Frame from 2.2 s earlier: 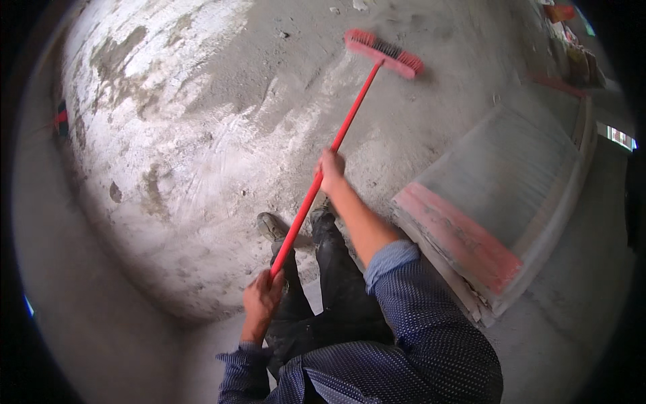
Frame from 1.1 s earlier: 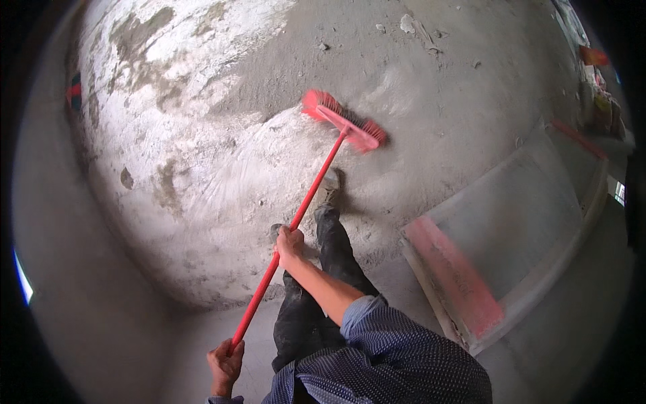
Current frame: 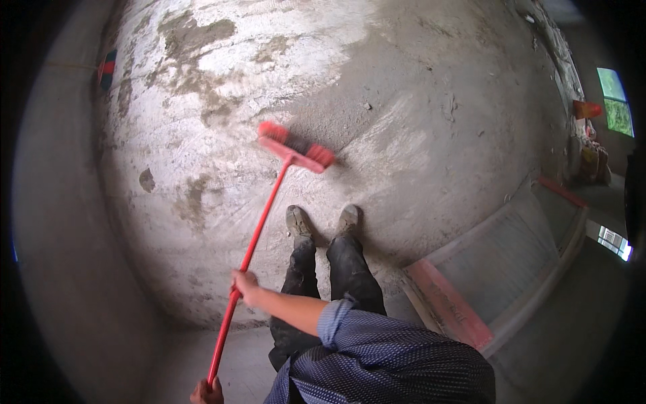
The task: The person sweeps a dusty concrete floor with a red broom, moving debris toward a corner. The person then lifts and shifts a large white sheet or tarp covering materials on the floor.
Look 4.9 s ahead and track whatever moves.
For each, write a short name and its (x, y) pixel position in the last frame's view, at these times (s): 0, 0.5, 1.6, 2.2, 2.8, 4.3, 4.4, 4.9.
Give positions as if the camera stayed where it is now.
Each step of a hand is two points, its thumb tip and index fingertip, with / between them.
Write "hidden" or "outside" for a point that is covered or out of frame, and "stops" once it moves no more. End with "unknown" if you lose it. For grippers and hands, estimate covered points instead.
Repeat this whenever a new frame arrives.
red push broom: (256, 236) (297, 191) (367, 120) (293, 212) (389, 121) (293, 209) (289, 222) (390, 146)
left hand: (217, 379)/(213, 385) (234, 326)/(227, 333) (295, 256)/(284, 259) (243, 367)/(236, 374) (304, 250)/(295, 255) (255, 361)/(249, 372) (258, 375)/(252, 385) (314, 263)/(304, 267)
right hand: (232, 268)/(234, 279) (274, 216)/(272, 223) (345, 138)/(343, 146) (268, 238)/(269, 244) (365, 138)/(364, 147) (274, 236)/(274, 247) (270, 251)/(270, 261) (369, 161)/(368, 169)

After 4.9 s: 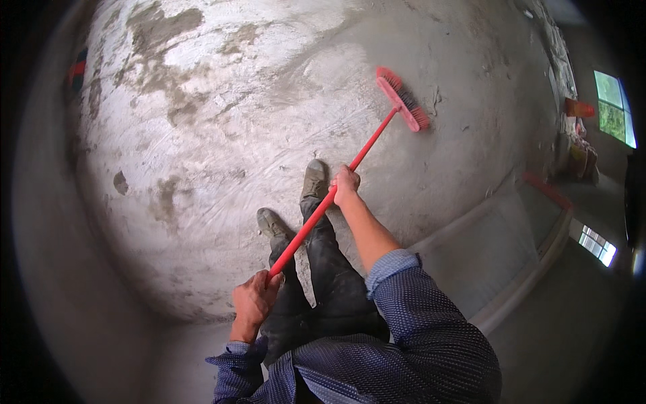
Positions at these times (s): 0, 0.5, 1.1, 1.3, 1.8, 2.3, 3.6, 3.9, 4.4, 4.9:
red push broom: (360, 156) (265, 227) (239, 228) (185, 274) (267, 170) (186, 210) (341, 34) (279, 60) (341, 33) (330, 32)
left hand: (275, 283)/(265, 286) (240, 364)/(237, 371) (200, 376)/(201, 376) outside (222, 318)/(219, 321) (171, 365)/(173, 375) (235, 110)/(224, 130) (158, 191)/(154, 212) (242, 80)/(224, 102) (206, 85)/(187, 107)
right hand: (339, 166)/(337, 175) (251, 248)/(253, 254) (231, 248)/(232, 256) (186, 294)/(188, 300) (263, 188)/(261, 194) (180, 242)/(181, 247) (323, 64)/(320, 67) (246, 91)/(245, 99) (316, 54)/(311, 62) (295, 37)/(293, 42)

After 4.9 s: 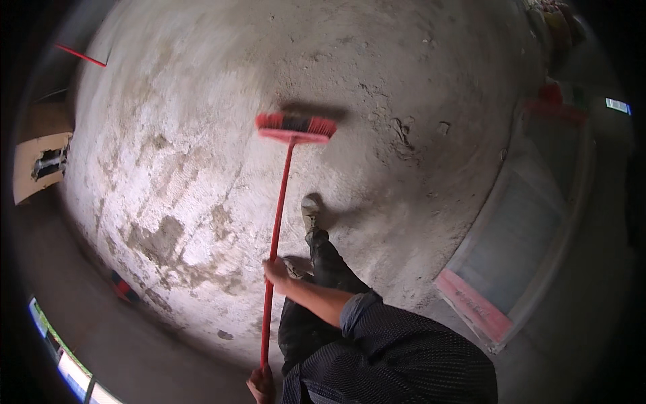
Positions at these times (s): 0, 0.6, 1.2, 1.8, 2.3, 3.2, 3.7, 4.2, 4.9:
red push broom: (277, 228) (276, 97) (293, 198) (357, 264) (402, 138) (403, 205) (348, 121) (420, 175) (432, 293)
left hand: (268, 365)/(268, 370) (258, 190)/(258, 207) (220, 338)/(216, 332) (364, 290)/(351, 306) (441, 215)/(428, 232) (316, 182)/(282, 205) (260, 134)/(226, 145) (436, 301)/(338, 293) (454, 352)/(461, 349)
right hand: (263, 258)/(265, 261) (261, 115)/(264, 125) (268, 213)/(268, 223) (356, 239)/(354, 244) (346, 122)/(347, 128) (350, 175)/(345, 179) (299, 108)/(297, 111) (360, 127)/(354, 131) (402, 237)/(398, 240)

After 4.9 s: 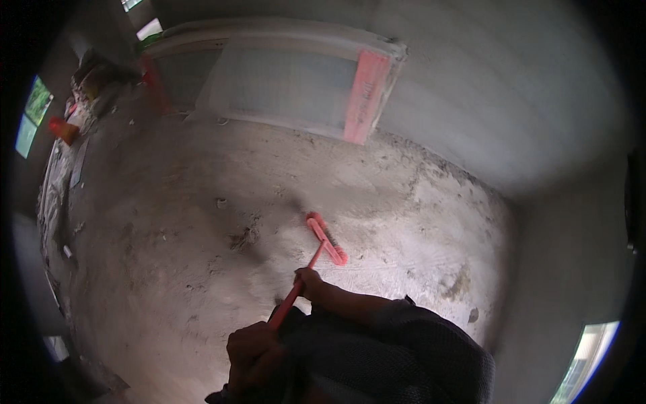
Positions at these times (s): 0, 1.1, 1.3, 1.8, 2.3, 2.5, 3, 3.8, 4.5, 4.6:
red push broom: (311, 265) (338, 167) (341, 148) (320, 113) (353, 140) (315, 147) (331, 133) (287, 131) (272, 188) (266, 188)
left hand: (280, 349)/(276, 346) (251, 162)/(242, 169) (268, 135)/(260, 144) (285, 98)/(279, 106) (315, 127)/(314, 135) (304, 138)/(307, 149) (324, 136)/(320, 142) (304, 112)/(302, 122) (274, 194)/(280, 209) (275, 193)/(280, 209)
right hand: (296, 269)/(298, 275) (320, 185)/(317, 187) (321, 172)/(319, 174) (295, 144)/(294, 146) (332, 170)/(331, 171) (291, 179)/(291, 180) (313, 169)/(315, 170) (279, 176)/(283, 175) (269, 228)/(270, 229) (264, 228)/(265, 230)

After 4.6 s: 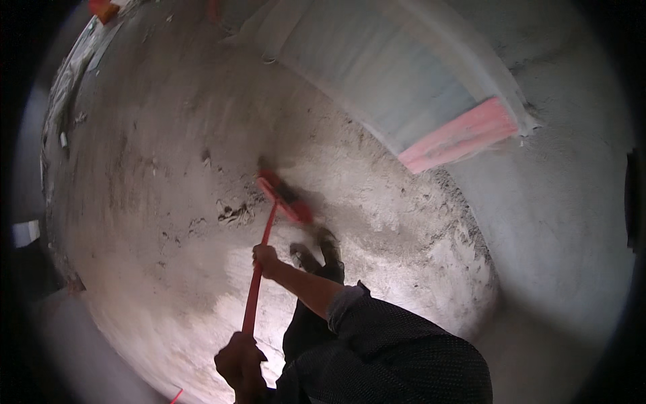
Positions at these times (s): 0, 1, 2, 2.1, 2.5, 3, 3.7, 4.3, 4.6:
red push broom: (266, 234) (240, 265) (137, 175) (119, 150) (128, 35) outside outside (150, 65) (144, 77)
plastic-wrapped glass door panel: (371, 69) (371, 69) (371, 69) (371, 69) (371, 69) outside outside outside outside
left hand: (264, 348)/(265, 359) (192, 276)/(207, 294) (110, 203)/(126, 219) (97, 182)/(109, 198) (55, 116)/(67, 125) (79, 67)/(91, 83) (98, 44)/(103, 48) (101, 131)/(109, 133) (101, 137)/(107, 139)
right hand: (253, 248)/(254, 252) (282, 220)/(283, 228) (340, 144)/(345, 148) (343, 125)/(344, 129) (360, 55)/(362, 58) outside outside (345, 5)/outside (345, 8)/outside

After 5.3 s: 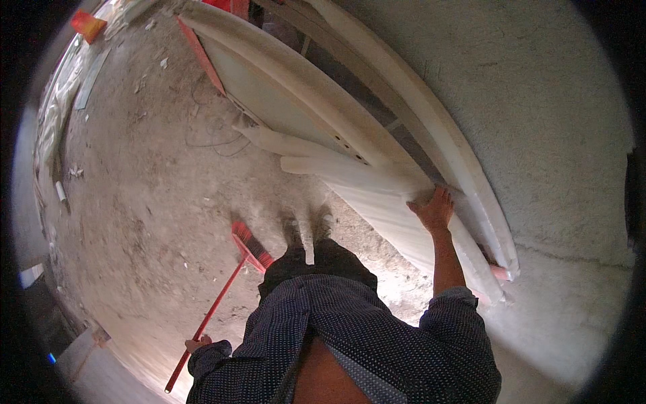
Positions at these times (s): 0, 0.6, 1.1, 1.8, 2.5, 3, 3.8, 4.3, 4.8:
red push broom: (214, 306) (474, 283) (474, 283) (474, 283) (474, 283) (474, 283) hidden hidden hidden
plastic-wrapped glass door panel: (333, 151) (336, 155) (339, 196) (329, 205) (353, 226) (374, 233) (359, 223) (332, 207) (318, 211)
left hand: (195, 332)/(196, 340) (251, 178)/(249, 177) (335, 124)/(330, 121) (325, 143)/(324, 142) (319, 160)/(322, 158) (330, 155)/(332, 153) (329, 166)/(333, 164) (314, 171)/(321, 172) (308, 180)/(311, 180)
right hand: (411, 206)/(439, 186) (411, 206)/(432, 192) (392, 224)/(414, 205) (385, 237)/(404, 218) (391, 231)/(408, 222) (426, 252)/(437, 268) (390, 223)/(387, 233) (376, 224)/(376, 240) (374, 237)/(376, 249)

